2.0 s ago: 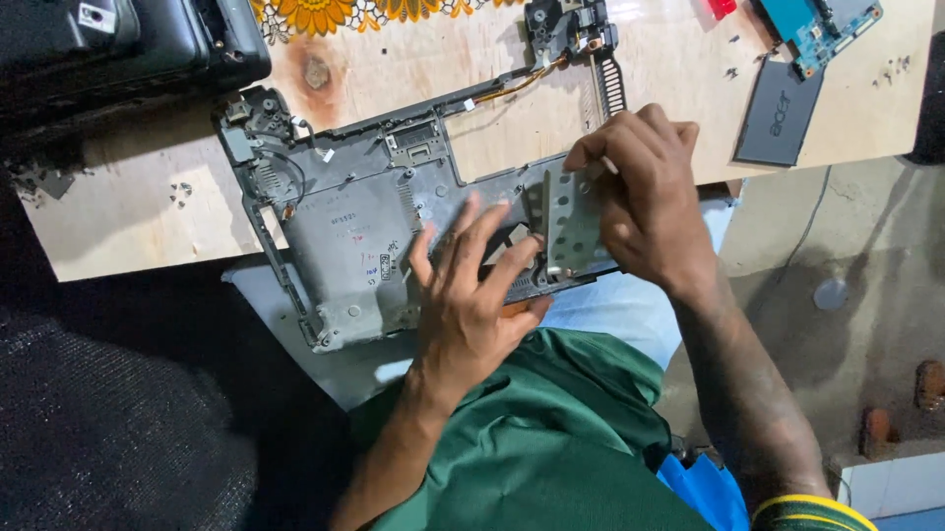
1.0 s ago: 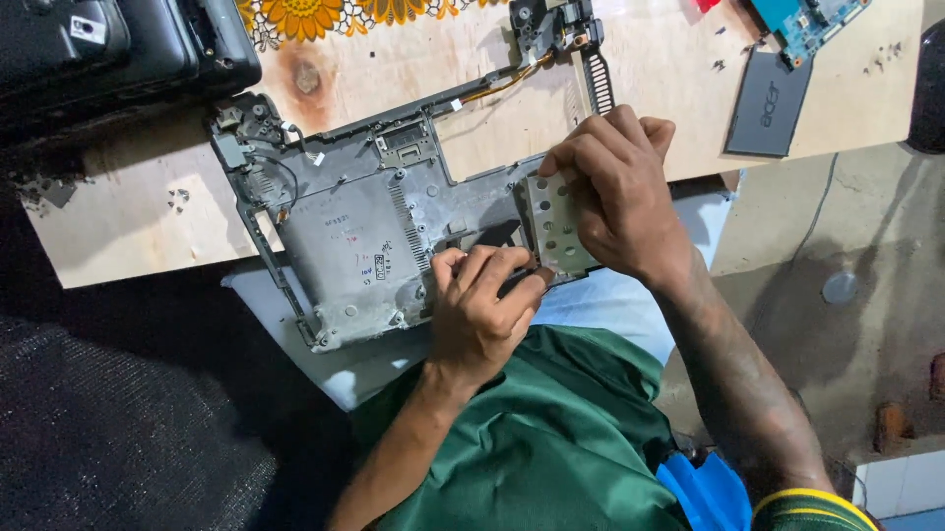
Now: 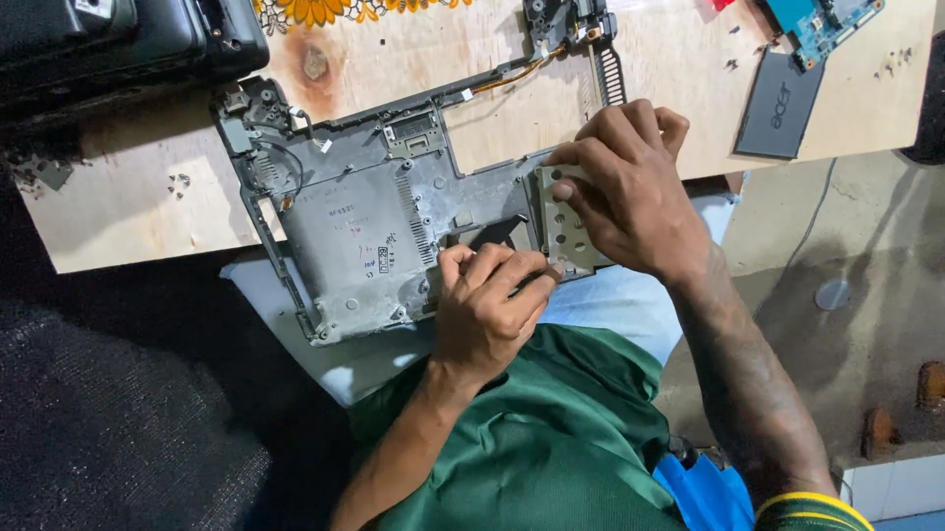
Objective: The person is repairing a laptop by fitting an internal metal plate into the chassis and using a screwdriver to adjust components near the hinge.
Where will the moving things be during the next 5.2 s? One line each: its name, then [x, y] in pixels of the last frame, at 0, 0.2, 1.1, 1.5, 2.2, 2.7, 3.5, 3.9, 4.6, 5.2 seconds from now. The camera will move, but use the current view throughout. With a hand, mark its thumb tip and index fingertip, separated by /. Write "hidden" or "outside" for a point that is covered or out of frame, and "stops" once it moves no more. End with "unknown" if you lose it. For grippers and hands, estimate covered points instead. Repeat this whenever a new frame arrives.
left hand: [544, 263]/[551, 280] [544, 263]/[551, 281] [547, 266]/[550, 283] [548, 267]/[545, 289] [532, 274]/[536, 267] [539, 276]/[535, 269] [538, 277]/[534, 254] stops
right hand: [553, 189]/[554, 165] [552, 186]/[556, 167] [549, 179]/[559, 170] [547, 180]/[560, 168] [560, 170]/[559, 174] [557, 174]/[556, 180] [545, 176]/[545, 164] [541, 183]/[541, 166] [543, 173]/[545, 175] [547, 171]/[548, 178]

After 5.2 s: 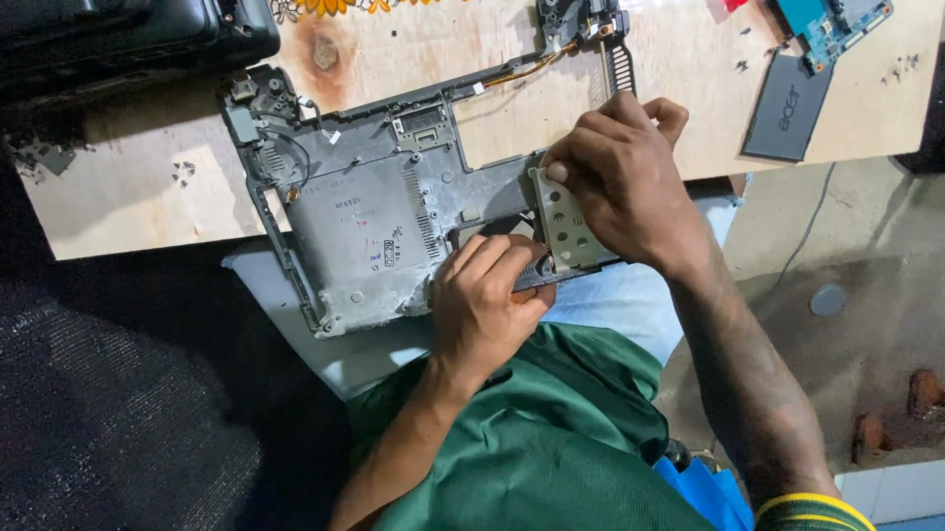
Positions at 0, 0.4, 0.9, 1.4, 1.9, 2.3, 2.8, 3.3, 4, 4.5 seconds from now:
perforated metal plate: [577, 217] [575, 217] [574, 213] [572, 216] [573, 215] [578, 213] [580, 216] [575, 217] [584, 209] [595, 202]
gray laptop bottom chassis: [433, 195] [432, 193] [431, 195] [432, 194] [434, 194] [435, 195] [434, 199] [433, 198] [439, 199] [470, 175]
left hand: [546, 275]/[539, 256] [545, 276]/[542, 231] [546, 276]/[537, 247] [539, 276]/[539, 243] [537, 280]/[538, 239] [541, 282]/[534, 235] [549, 278]/[548, 211] [549, 278]/[545, 206] [576, 288]/[556, 211] [570, 193]/[567, 173]
right hand: [557, 167]/[557, 174] [547, 164]/[560, 174] [551, 161]/[559, 176] [545, 175]/[543, 161] [546, 175]/[544, 155] [563, 177]/[571, 158] [575, 168]/[566, 150] [571, 170]/[559, 151] [637, 235]/[657, 217] [642, 264]/[660, 226]

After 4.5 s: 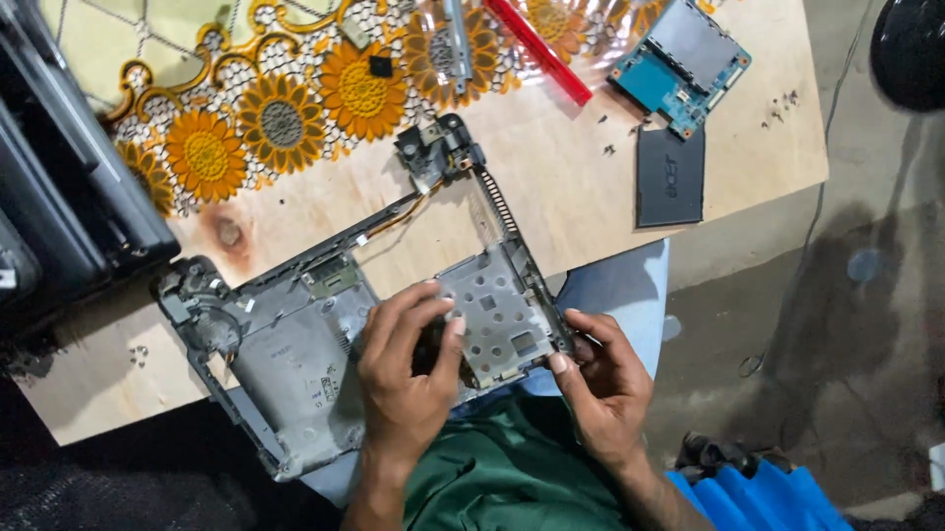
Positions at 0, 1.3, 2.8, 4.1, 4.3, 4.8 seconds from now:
left hand: [458, 321]/[450, 303] [467, 309]/[463, 286] [485, 297]/[468, 277] [499, 304]/[484, 271] stops
right hand: [559, 359]/[570, 316] [562, 356]/[571, 314] [541, 357]/[568, 315] [550, 338]/[564, 312] stops

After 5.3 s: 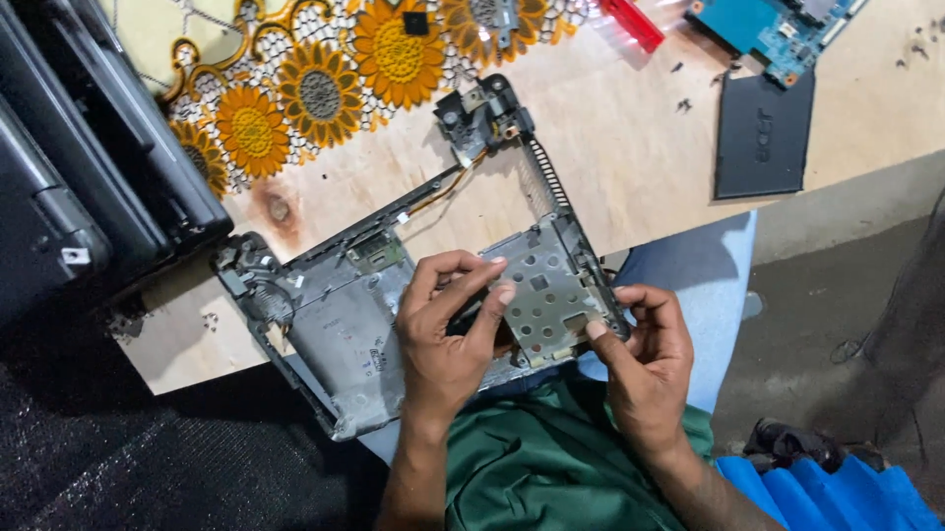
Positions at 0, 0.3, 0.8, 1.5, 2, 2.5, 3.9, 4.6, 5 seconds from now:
perforated metal plate: [545, 296] [548, 292] [551, 296] [564, 287] stops
left hand: [507, 284]/[502, 260] [499, 289]/[493, 262] [485, 313]/[455, 275] [488, 301]/[469, 274] [493, 288]/[460, 243] [497, 291]/[465, 267] [496, 306]/[477, 278] [496, 311]/[521, 273] [493, 314]/[520, 272]
right hand: [597, 322]/[621, 297] [594, 323]/[617, 293] [669, 336]/[686, 305] [674, 154]/[683, 143] [602, 162]/[610, 152] [613, 154]/[615, 156] [625, 154]/[619, 150] stops

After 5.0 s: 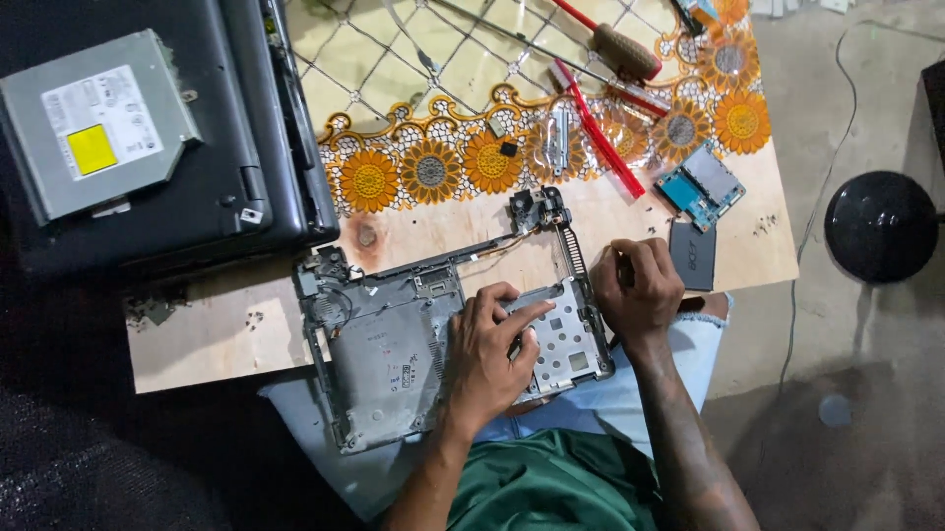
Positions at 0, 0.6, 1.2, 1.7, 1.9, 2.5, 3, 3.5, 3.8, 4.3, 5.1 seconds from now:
red screwdriver with tan grip: [604, 35] [604, 35] [597, 36] outside [819, 144] [780, 292] [791, 308] [780, 304] [768, 318] [665, 348] [636, 361]
left hand: [525, 334]/[550, 305] [523, 342]/[542, 301] [531, 348]/[537, 297] [534, 347]/[539, 301] [532, 344]/[535, 293] [588, 284]/[596, 263] [646, 236]/[647, 223] [645, 222]/[639, 224] [635, 238]/[635, 235] [529, 277]/[533, 272] [519, 283]/[526, 276]
right hand: [615, 251]/[613, 247] [635, 196]/[631, 187] [625, 59]/[646, 10] [784, 10]/[812, 8] [861, 171]/[896, 161] [837, 329]/[834, 315] [846, 352]/[851, 333] [832, 347]/[842, 329] [816, 365]/[835, 347] [718, 404]/[740, 372] [681, 417]/[704, 386]

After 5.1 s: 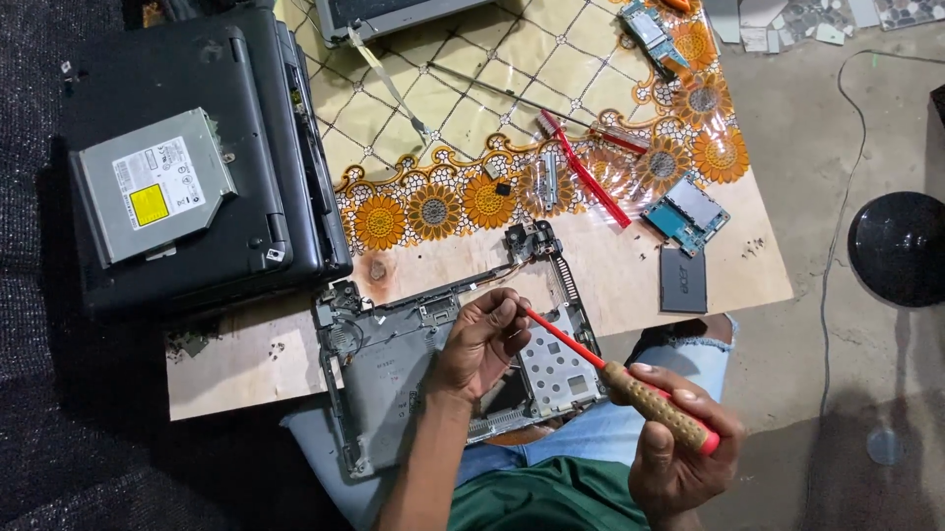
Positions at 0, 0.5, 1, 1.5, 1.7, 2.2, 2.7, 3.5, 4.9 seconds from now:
red screwdriver with tan grip: [614, 375] [610, 356] [604, 347] [627, 345] [650, 343] [648, 344] [638, 338] [624, 327] [584, 296]
left hand: [510, 308]/[517, 301] [507, 305]/[512, 296] [502, 298]/[510, 288] [505, 297]/[510, 286] [534, 322]/[529, 305] [563, 333]/[556, 297] [562, 322]/[559, 297] stops
right hand: [656, 427]/[680, 397] [653, 397]/[674, 369] [645, 387]/[665, 355] [671, 388]/[692, 361] [696, 382]/[722, 358] [686, 371]/[711, 351] [673, 360]/[700, 344] [645, 351]/[679, 325] [598, 300]/[628, 296]

